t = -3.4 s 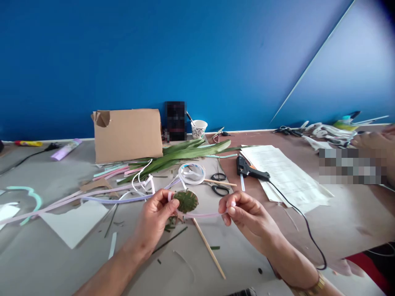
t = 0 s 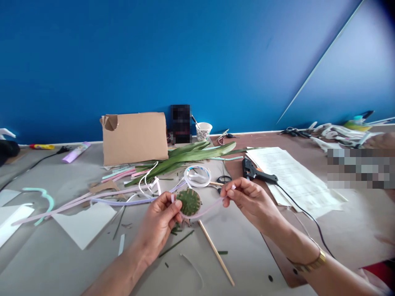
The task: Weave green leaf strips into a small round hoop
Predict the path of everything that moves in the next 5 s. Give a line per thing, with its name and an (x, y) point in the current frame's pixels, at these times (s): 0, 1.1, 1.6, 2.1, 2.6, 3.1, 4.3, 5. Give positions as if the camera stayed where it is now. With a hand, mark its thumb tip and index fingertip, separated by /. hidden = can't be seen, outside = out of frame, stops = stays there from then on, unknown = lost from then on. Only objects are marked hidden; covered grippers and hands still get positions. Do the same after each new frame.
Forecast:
round woven green leaf disc: (188, 202) (198, 217) (196, 219) (194, 220) (195, 213) (209, 209) (204, 207) (204, 207)
thin pink paper strip: (203, 214) (199, 229) (194, 230) (192, 215) (194, 209) hidden (193, 207) (196, 207)
left hand: (184, 202)/(175, 206) (191, 214)/(186, 219) (187, 214)/(189, 221) (187, 216)/(191, 220) (189, 212)/(196, 216) (200, 206)/(210, 207) (186, 200)/(191, 208) (192, 202)/(200, 209)
right hand: (229, 189)/(229, 193) (203, 198)/(201, 202) (199, 205)/(192, 215) (203, 209)/(199, 217) (207, 207)/(199, 216) (216, 201)/(211, 208) (216, 203)/(212, 210) (214, 204)/(210, 210)

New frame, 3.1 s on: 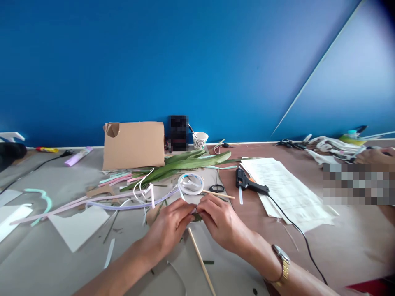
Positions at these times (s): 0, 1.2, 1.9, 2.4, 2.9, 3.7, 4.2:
left hand: (189, 214)/(199, 215) (176, 207)/(181, 215) (182, 209)/(189, 217) (185, 211)/(189, 217) (186, 211)/(191, 216) (183, 211)/(190, 220) (183, 212)/(186, 214)

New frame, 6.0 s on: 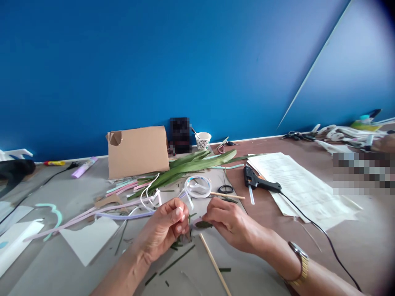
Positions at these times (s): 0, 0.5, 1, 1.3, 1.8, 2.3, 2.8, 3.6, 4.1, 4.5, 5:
thin pink paper strip: (196, 221) (196, 224) (204, 217) (205, 216) (206, 215) (210, 214) (206, 216) (210, 215) stops
left hand: (185, 210)/(179, 218) (204, 229)/(201, 216) (200, 234)/(203, 217) (200, 235)/(204, 218) (201, 234)/(207, 217) (201, 232)/(206, 220) (202, 230)/(205, 221) (204, 231)/(204, 220) (206, 235)/(205, 221) (205, 234)/(205, 219) (205, 232)/(205, 218)
right hand: (213, 218)/(204, 225) (213, 217)/(205, 226) (213, 216)/(205, 215) (213, 217)/(205, 206) (211, 215)/(203, 210) (216, 217)/(209, 213) (208, 235)/(208, 240) (212, 234)/(212, 245) stops

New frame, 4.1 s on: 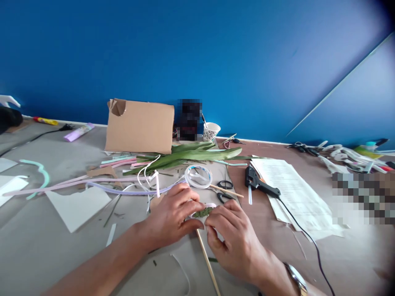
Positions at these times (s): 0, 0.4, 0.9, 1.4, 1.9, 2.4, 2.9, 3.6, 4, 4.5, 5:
round woven green leaf disc: (202, 212) (202, 212) (202, 212) (201, 212) (202, 213) (203, 214) (203, 216) (205, 216) (205, 216) (201, 219) (206, 221)
left hand: (204, 224)/(204, 211) (203, 223)/(204, 209) (203, 221)/(204, 207) (205, 228)/(205, 207) (205, 228)/(204, 206) (206, 231)/(206, 207) (207, 238)/(206, 208) (206, 246)/(206, 208) (207, 248)/(207, 209) (207, 263)/(203, 218) (208, 267)/(206, 216)
right hand: (212, 223)/(209, 233) (209, 221)/(208, 233) (209, 222)/(209, 235) (212, 221)/(209, 232) (213, 232)/(206, 231) (213, 227)/(210, 236) (218, 221)/(215, 230) (220, 217)/(217, 223) (225, 218)/(215, 219) (202, 232)/(195, 234) (200, 234)/(203, 241)

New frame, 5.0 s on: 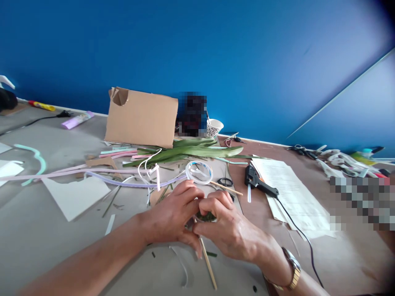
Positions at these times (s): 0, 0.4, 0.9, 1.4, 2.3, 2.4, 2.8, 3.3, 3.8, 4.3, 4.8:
thin pink paper strip: hidden hidden hidden hidden (213, 204) (214, 205) (216, 206) (218, 208) (219, 211) stops
left hand: (207, 260)/(206, 211) (207, 260)/(205, 213) (207, 256)/(205, 213) (208, 255)/(208, 212) (210, 251)/(212, 207) (209, 251)/(212, 207) (211, 249)/(213, 207) (211, 248)/(213, 207) (211, 246)/(214, 208) (211, 237)/(213, 209) (210, 231)/(215, 211)
right hand: (201, 228)/(202, 235) (211, 225)/(208, 235) (216, 226)/(214, 237) (222, 230)/(220, 242) (229, 232)/(230, 248) (229, 232)/(230, 248) (232, 232)/(233, 250) (234, 235)/(234, 252) (240, 231)/(234, 241) (227, 214)/(219, 182) (224, 211)/(220, 175)

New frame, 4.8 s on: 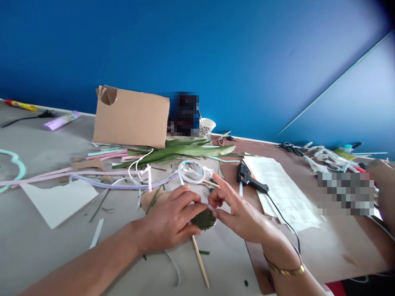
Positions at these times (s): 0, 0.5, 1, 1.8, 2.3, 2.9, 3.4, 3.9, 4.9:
round woven green leaf disc: (203, 219) (204, 212) (198, 208) (201, 207) stops
thin pink paper strip: (212, 209) (199, 206) (199, 208) (200, 210) (201, 208) (198, 206) (203, 202) (202, 204) (205, 204)
left hand: (202, 231)/(207, 210) (196, 215)/(201, 196) (192, 206)/(195, 210) (196, 208)/(197, 213) (194, 208)/(198, 207) (193, 207)/(202, 202) (191, 207)/(201, 204) (192, 205)/(205, 205) (191, 202)/(195, 204)
right hand: (216, 210)/(211, 174) (217, 207)/(216, 173) (212, 212)/(207, 180) (209, 206)/(206, 181) (208, 207)/(205, 181) (209, 206)/(207, 177) (210, 203)/(211, 173) (210, 206)/(209, 173) (224, 197)/(225, 203)

